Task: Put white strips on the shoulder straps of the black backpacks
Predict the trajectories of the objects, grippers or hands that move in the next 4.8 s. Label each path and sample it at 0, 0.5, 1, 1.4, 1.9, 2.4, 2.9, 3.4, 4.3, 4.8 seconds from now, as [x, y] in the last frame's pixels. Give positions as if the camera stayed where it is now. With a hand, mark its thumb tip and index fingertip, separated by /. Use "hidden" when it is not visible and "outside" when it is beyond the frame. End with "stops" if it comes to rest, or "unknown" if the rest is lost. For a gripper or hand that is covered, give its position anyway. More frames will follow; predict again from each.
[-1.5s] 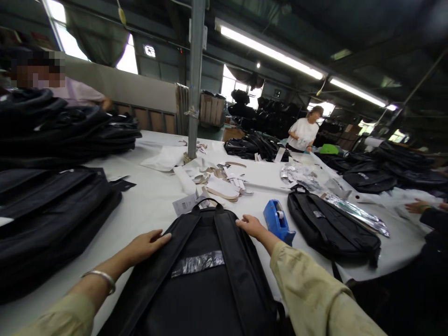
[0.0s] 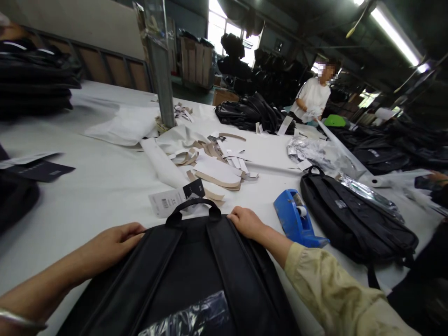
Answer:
black backpack: [188, 289] [185, 281] outside [168, 304] [149, 321] outside outside outside outside outside
left hand: [147, 235]/[146, 240] [146, 229]/[144, 235] outside outside outside outside [307, 284]/[320, 289] [282, 278]/[302, 271] [308, 262]/[328, 267] [281, 230]/[305, 235]
right hand: [228, 214]/[231, 218] [214, 281]/[214, 243] outside outside/[281, 322] outside/[270, 306] unknown

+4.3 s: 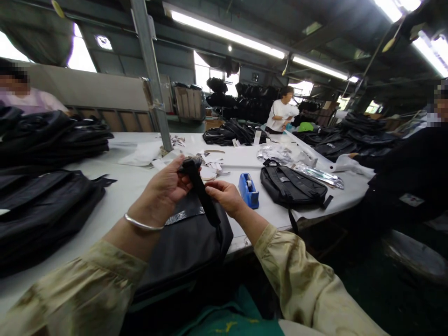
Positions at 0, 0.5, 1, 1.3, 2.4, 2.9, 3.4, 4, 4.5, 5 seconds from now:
black backpack: [186, 238] [178, 241] [166, 234] [166, 239] [128, 247] [132, 243] [136, 240] [134, 251] stops
white paper strip with brown back: hidden hidden hidden hidden hidden [195, 178] [217, 214] [196, 260] [207, 253] [211, 251]
left hand: [184, 157]/[191, 160] [186, 158]/[190, 158] [183, 234]/[187, 233] [198, 253]/[200, 251] [169, 259]/[172, 261] unknown
right hand: [202, 188]/[204, 185] [208, 216]/[205, 209] [205, 216]/[204, 214] [202, 217]/[198, 214] [205, 234]/[206, 242] [204, 187]/[202, 188] [223, 236]/[226, 243] [196, 254]/[186, 238] [182, 248]/[181, 244] [214, 249]/[208, 252]

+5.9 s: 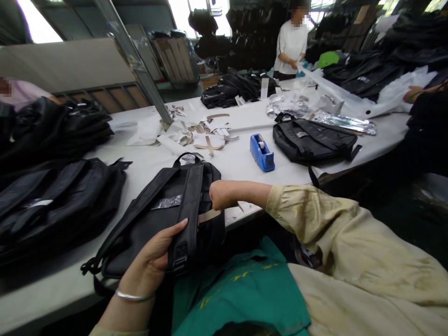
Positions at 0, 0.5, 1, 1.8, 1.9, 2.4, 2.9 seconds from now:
black backpack: [162, 222] [157, 219] [150, 228] stops
white paper strip with brown back: [210, 216] [212, 211] [223, 216] [210, 216] [209, 215] [208, 210] [197, 198]
right hand: [221, 205]/[221, 207] [216, 209]/[214, 212] [209, 217]/[208, 219] [196, 218]/[198, 215] [203, 217]/[201, 210] [215, 214]/[198, 206] [195, 210]/[199, 204]

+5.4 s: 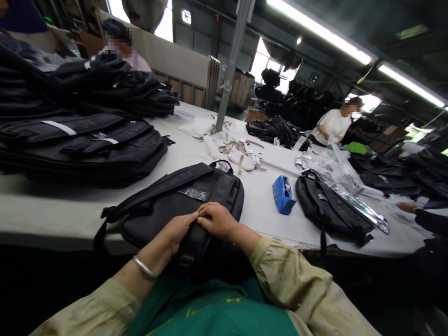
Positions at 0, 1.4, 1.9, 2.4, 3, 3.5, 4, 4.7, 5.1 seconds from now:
black backpack: hidden hidden hidden [185, 208] [183, 210] [182, 211] [183, 210] [188, 214] [191, 215]
white paper strip with brown back: [199, 214] hidden hidden [219, 218] [207, 221] [210, 223] [216, 226] stops
piece of clear tape: hidden [290, 185] [290, 197] [262, 205] [210, 220] [211, 222] [215, 225] hidden hidden
right hand: [199, 222]/[198, 219] [284, 189]/[282, 192] [291, 201]/[290, 202] unknown

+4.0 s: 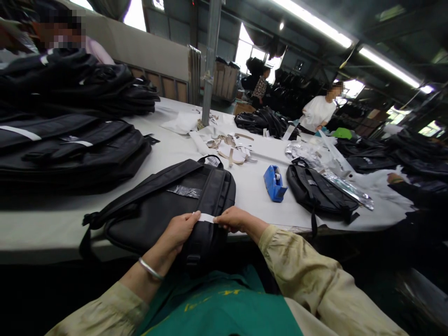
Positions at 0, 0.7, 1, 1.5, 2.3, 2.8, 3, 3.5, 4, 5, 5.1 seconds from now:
black backpack: [171, 207] [178, 211] [181, 211] [182, 211] [231, 197] [230, 198] [227, 202] [223, 205] [221, 211] [220, 206] [221, 206]
white paper strip with brown back: [206, 218] [203, 217] [205, 216] [253, 188] stops
left hand: [203, 211]/[201, 219] [202, 209]/[199, 221] [211, 207]/[205, 221] [135, 193]/[132, 195] [196, 170]/[199, 164] [209, 166]/[212, 162] [212, 166]/[216, 160] [203, 161]/[210, 156] [204, 140]/[215, 138] [193, 135]/[203, 132] [193, 137]/[203, 135]
right hand: [214, 221]/[220, 224] [206, 212]/[215, 223] [208, 211]/[210, 220] [227, 223]/[229, 219] [201, 225]/[200, 211] unknown

